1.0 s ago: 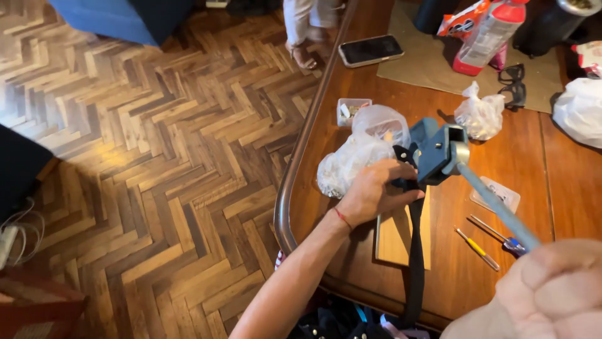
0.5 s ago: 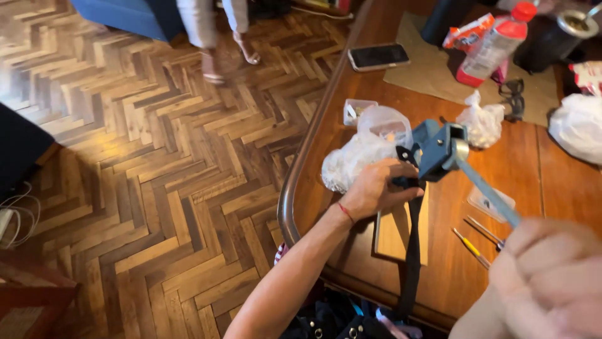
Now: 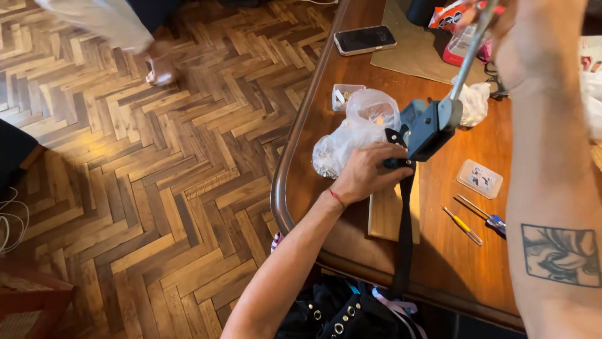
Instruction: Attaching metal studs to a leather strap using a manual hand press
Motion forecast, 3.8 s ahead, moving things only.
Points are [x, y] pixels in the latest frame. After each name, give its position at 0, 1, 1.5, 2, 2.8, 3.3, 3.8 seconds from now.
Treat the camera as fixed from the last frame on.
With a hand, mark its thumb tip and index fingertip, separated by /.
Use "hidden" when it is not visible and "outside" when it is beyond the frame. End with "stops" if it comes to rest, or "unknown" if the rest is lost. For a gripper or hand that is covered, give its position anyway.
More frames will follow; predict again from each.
black studded leather strap: [405, 209] [414, 216] [420, 212] [438, 211] [399, 284] [348, 338] outside
metal hand press lever: [471, 52] [456, 70] [456, 70] [456, 70] [456, 70] hidden hidden
left hand: [410, 170]/[409, 155] [401, 158]/[406, 156] [404, 158]/[406, 150] [402, 189]/[406, 182] [337, 268]/[342, 270] [308, 326]/[312, 330] [340, 327]/[331, 308]
right hand: outside [415, 170]/[414, 161] [427, 161]/[423, 159] [434, 205]/[426, 204] [414, 300]/[418, 300] outside/[358, 317] outside

